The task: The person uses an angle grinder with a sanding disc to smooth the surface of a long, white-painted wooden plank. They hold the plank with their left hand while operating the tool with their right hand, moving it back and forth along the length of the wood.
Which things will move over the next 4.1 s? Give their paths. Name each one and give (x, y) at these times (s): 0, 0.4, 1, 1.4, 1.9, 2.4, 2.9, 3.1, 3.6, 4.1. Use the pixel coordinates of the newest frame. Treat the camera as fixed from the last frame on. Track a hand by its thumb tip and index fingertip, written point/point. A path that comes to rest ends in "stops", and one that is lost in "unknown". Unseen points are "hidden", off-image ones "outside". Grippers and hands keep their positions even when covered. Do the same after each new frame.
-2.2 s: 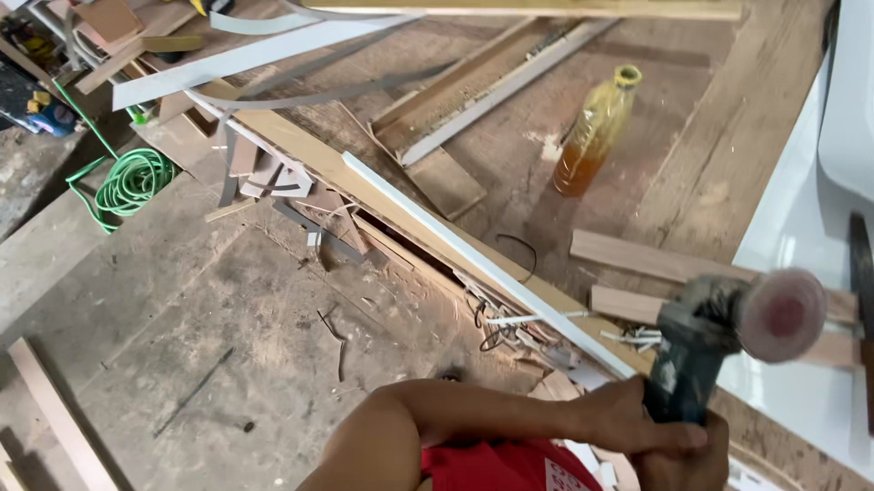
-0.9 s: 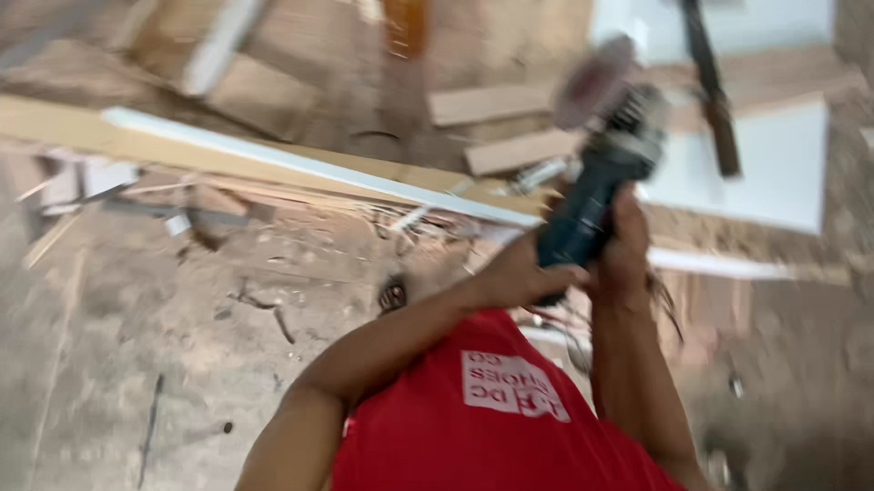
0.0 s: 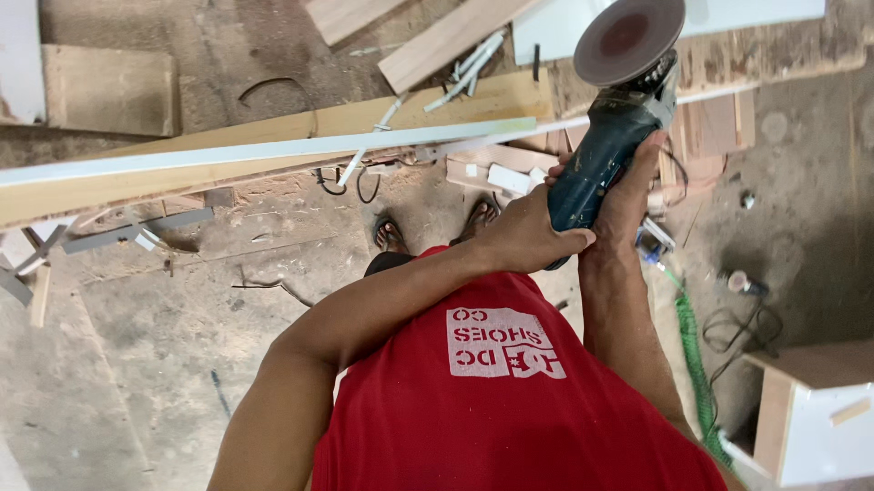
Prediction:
angle grinder with sanding disc: (612, 140) (652, 179) (605, 220) (581, 218) (577, 212) (578, 213) (580, 209) (579, 210) (607, 231) (636, 253)
long white-faced wooden plank: (259, 150) (259, 150) (274, 158) (281, 159) (280, 159) (280, 160) (278, 160) (274, 159) (256, 158) (190, 190)
left hand: (600, 235)/(568, 203) (628, 261)/(599, 226) (452, 156)/(431, 140) (446, 169)/(431, 150) (443, 170)/(433, 152) (445, 167)/(433, 152) (448, 167)/(433, 151) (449, 167)/(436, 150) (373, 154)/(335, 116) (117, 179)/(114, 190)
right hand: (664, 135)/(577, 152) (665, 186)/(606, 178) (586, 225)/(588, 228) (560, 227)/(566, 226) (556, 219)/(561, 219) (558, 221)/(564, 220) (560, 217)/(566, 217) (558, 217)/(564, 219) (597, 234)/(587, 232) (633, 244)/(609, 261)

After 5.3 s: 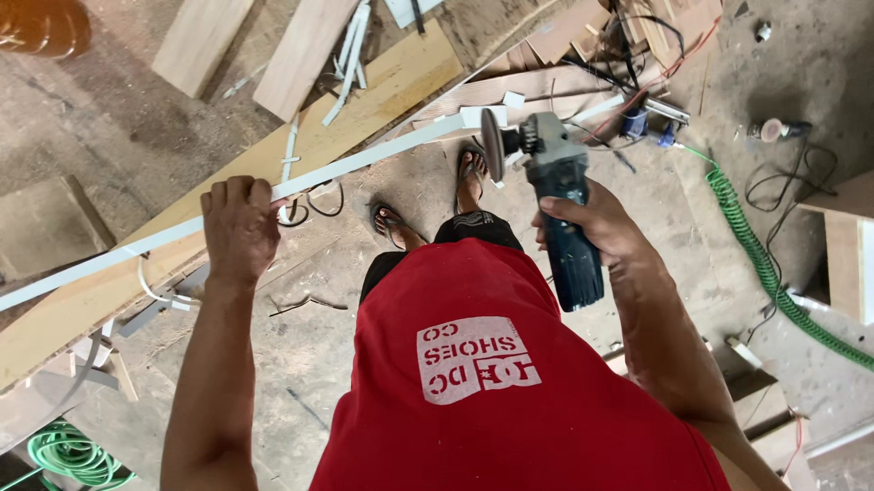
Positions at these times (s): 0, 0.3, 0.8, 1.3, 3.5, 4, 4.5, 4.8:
angle grinder with sanding disc: (560, 191) (548, 189) (540, 186) (540, 178) (627, 224) (582, 290) (632, 278) (660, 257)
long white-faced wooden plank: (225, 214) (221, 215) (222, 216) (220, 215) (186, 215) (69, 284) (82, 222) (82, 222)
left hand: (285, 201)/(264, 201) (285, 201)/(263, 198) (285, 198)/(267, 198) (284, 198)/(266, 197) (163, 269)/(91, 281) (52, 301)/(86, 277) (336, 161)/(287, 140) (318, 172)/(311, 159)
right hand: (540, 205)/(545, 199) (524, 202)/(533, 194) (515, 199)/(526, 193) (520, 194)/(529, 189) (622, 215)/(605, 224) (579, 291)/(572, 278) (629, 279)/(609, 278) (658, 259)/(634, 264)

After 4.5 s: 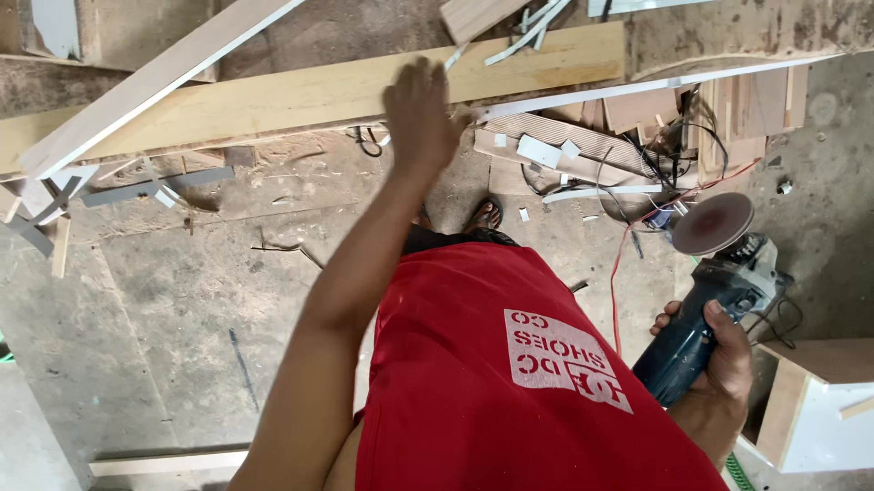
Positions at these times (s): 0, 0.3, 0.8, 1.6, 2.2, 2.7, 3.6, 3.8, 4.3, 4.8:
angle grinder with sanding disc: (710, 307) (735, 300) (765, 301) (757, 304) (749, 309) (735, 299) (488, 354) (437, 393) outside outside
long white-faced wooden plank: (191, 55) (191, 55) (191, 55) (191, 55) (191, 55) (191, 55) (181, 60) (201, 105) (236, 89) (231, 84)
bunch of white edge-banding scraps: (530, 30) (530, 30) (553, 4) hidden hidden hidden hidden hidden hidden hidden
left hand: (460, 104)/(428, 64) (455, 100)/(461, 83) (541, 28)/(522, 10) (420, 138)/(391, 118) (399, 75)/(414, 66) (423, 151)/(419, 136) (101, 124)/(90, 92) (115, 148)/(100, 127) (144, 132)/(119, 107) (184, 113)/(169, 84)
right hand: (711, 305)/(682, 303) (736, 300)/(702, 301) (768, 300)/(741, 289) (764, 304)/(734, 298) (756, 311)/(730, 303) (741, 301)/(720, 284) (482, 353)/(473, 344) (435, 386)/(432, 373) outside outside

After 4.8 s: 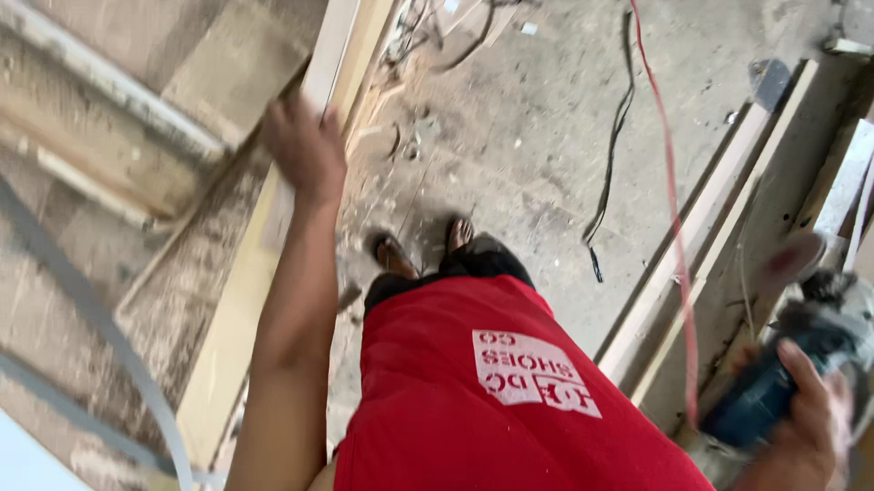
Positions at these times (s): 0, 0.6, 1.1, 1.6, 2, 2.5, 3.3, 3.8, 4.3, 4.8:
angle grinder with sanding disc: (792, 357) (674, 54) (583, 97) (417, 193) (357, 234) (351, 237) (374, 182) (375, 164) (391, 115) (399, 96)
long white-faced wooden plank: (332, 48) (331, 52) (331, 62) (256, 160) (205, 181) (180, 179) (223, 141) (236, 104) (270, 52) (287, 19)
left hand: (329, 109)/(302, 99) (281, 210)/(278, 224) (313, 222)/(279, 208) (273, 226)/(277, 216) (274, 227)/(277, 217) (273, 226)/(279, 217) (271, 232)/(278, 217) (294, 234)/(283, 222) (287, 229)/(288, 223) (285, 230)/(284, 204)
right hand: (781, 345)/(772, 342) (686, 62)/(645, 55) (577, 110)/(563, 116) (433, 238)/(452, 192) (388, 269)/(390, 218) (384, 270)/(387, 224) (400, 227)/(411, 176) (403, 211)/(422, 168) (417, 165)/(439, 124) (429, 142)/(446, 97)

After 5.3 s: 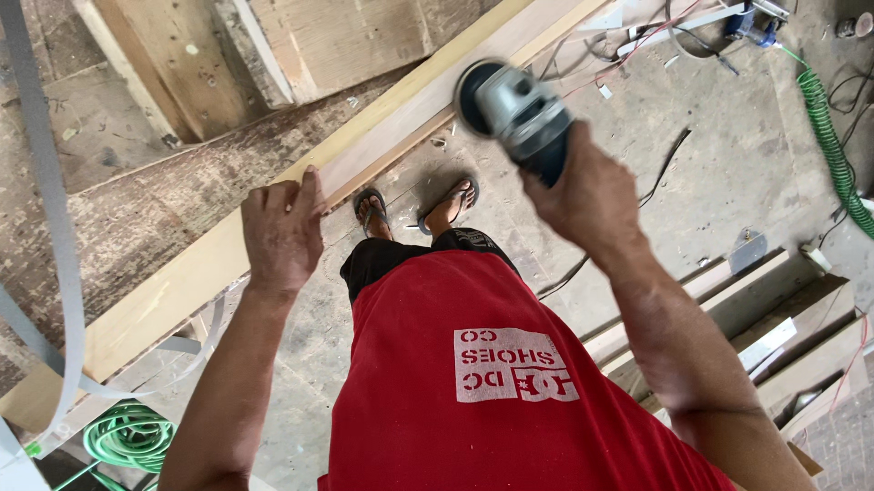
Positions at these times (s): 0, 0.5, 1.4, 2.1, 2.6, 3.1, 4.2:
angle grinder with sanding disc: (524, 123) (577, 90) (681, 12) (596, 62) outside (674, 14) outside
long white-faced wooden plank: (485, 57) (500, 46) (528, 32) (520, 33) (542, 8) (543, 16) outside
left hand: (319, 205)/(313, 175) (361, 179)/(331, 142) (418, 137)/(393, 109) (475, 67)/(468, 47) (510, 58)/(478, 32) (541, 48)/(507, 11) (565, 17)/outside
right hand: (522, 183)/(564, 153) (568, 157)/(612, 127) (666, 77)/(718, 46) (614, 117)/(644, 74) (734, 23)/outside (682, 74)/(720, 45) outside

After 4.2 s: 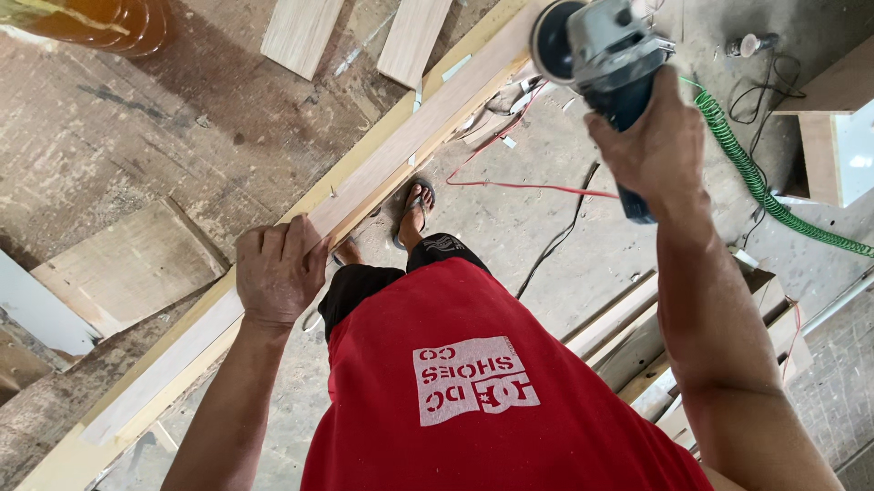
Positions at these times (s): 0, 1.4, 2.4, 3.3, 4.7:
angle grinder with sanding disc: (615, 71) (635, 49) (664, 222) (667, 211) (517, 352)
long white-faced wooden plank: (335, 211) (323, 204) (359, 178) (310, 215) (285, 256)
left hand: (326, 238)/(301, 219) (321, 237)/(294, 228) (333, 228)/(317, 228) (289, 243)/(294, 240) (135, 429)/(90, 401)
right hand: (587, 121)/(641, 81) (609, 96)/(667, 59) (645, 224)/(660, 224) (646, 218)/(664, 202) (516, 355)/(501, 315)

